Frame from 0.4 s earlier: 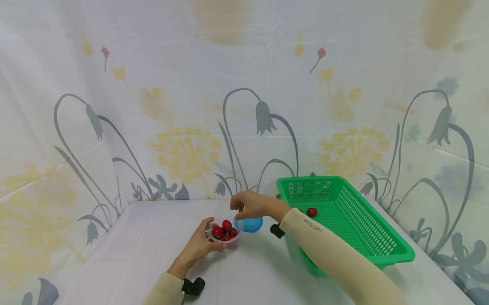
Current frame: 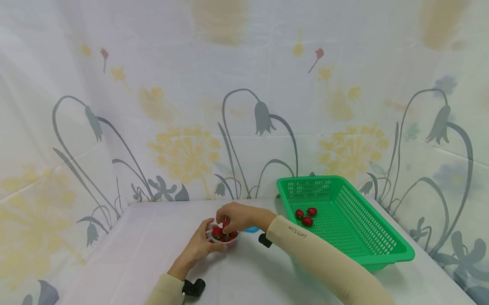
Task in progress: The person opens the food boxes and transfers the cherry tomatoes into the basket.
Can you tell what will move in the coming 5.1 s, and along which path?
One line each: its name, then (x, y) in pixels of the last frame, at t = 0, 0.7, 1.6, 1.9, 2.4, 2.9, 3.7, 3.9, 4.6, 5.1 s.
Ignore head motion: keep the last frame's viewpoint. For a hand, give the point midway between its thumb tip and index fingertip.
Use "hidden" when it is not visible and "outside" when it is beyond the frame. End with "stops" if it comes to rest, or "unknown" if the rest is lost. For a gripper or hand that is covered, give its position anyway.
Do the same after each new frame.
red cherry tomato: (217, 231) (217, 231) (217, 230) (220, 224) (249, 203) (286, 196) (299, 214) (299, 217) (299, 222) (299, 222)
right hand: (224, 228) (217, 234) (218, 233) (222, 226) (250, 206) (285, 199) (301, 216) (301, 216) (295, 207) (275, 195)

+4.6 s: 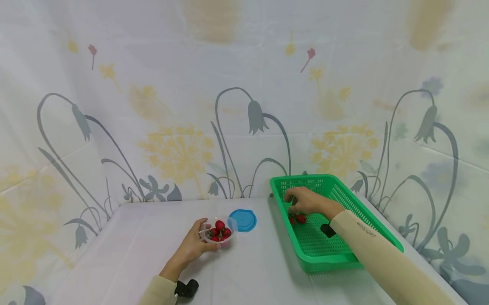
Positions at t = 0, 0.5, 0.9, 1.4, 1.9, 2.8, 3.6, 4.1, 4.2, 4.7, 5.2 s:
red cherry tomato: (219, 225) (219, 225) (219, 225) (219, 225) (219, 225) (217, 227) (218, 228) (227, 214) (231, 211) (261, 199) (289, 200)
right hand: (288, 206) (268, 195) (246, 200) (230, 212) (224, 223) (220, 235) (219, 234) (228, 219) (232, 215) (261, 202) (288, 204)

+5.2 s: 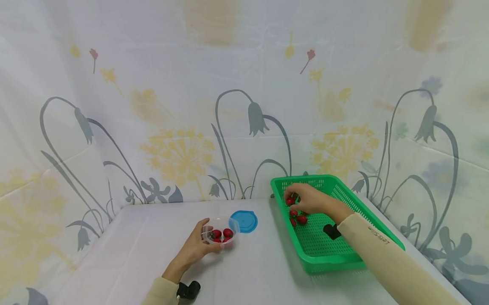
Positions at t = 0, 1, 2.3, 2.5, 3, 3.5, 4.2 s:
red cherry tomato: (290, 201) (300, 217) (302, 229) stops
right hand: (289, 205) (300, 219) (293, 210) (287, 199) (256, 196) (232, 214) (217, 235)

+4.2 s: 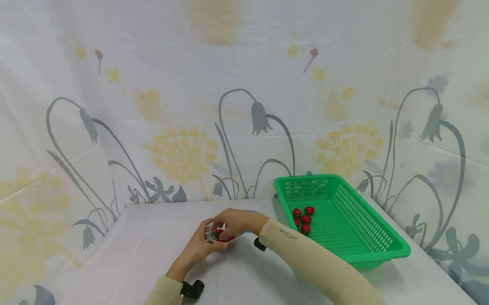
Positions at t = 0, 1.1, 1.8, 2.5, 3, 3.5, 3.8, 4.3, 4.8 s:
red cherry tomato: (219, 233) (218, 231) (218, 229) (218, 232) (218, 227) (231, 211) (250, 202) (285, 194) (304, 203)
right hand: (221, 235) (219, 237) (217, 237) (218, 235) (221, 230) (233, 214) (250, 204) (286, 196) (305, 204)

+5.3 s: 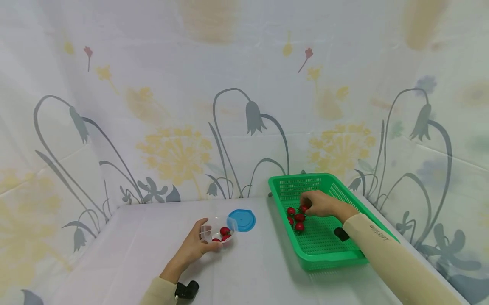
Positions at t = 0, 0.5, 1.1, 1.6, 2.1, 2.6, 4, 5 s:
red cherry tomato: (305, 208) (310, 218) (310, 228) stops
right hand: (305, 209) (307, 212) (302, 208) (280, 199) (253, 203) (236, 210) (216, 233) (218, 239)

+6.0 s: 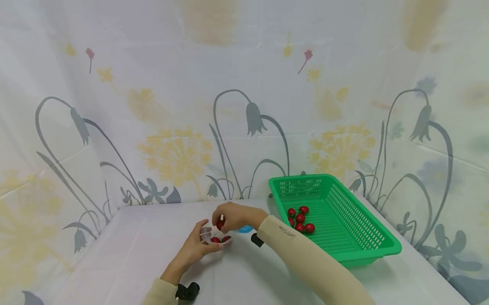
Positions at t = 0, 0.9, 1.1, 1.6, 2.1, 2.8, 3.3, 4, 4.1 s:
red cherry tomato: (221, 224) (265, 196) (280, 193) (303, 205) (308, 212) (319, 222) (326, 220) hidden hidden
right hand: (221, 229) (264, 199) (280, 197) (301, 206) (306, 213) (307, 214) (301, 207) (272, 197) (266, 197)

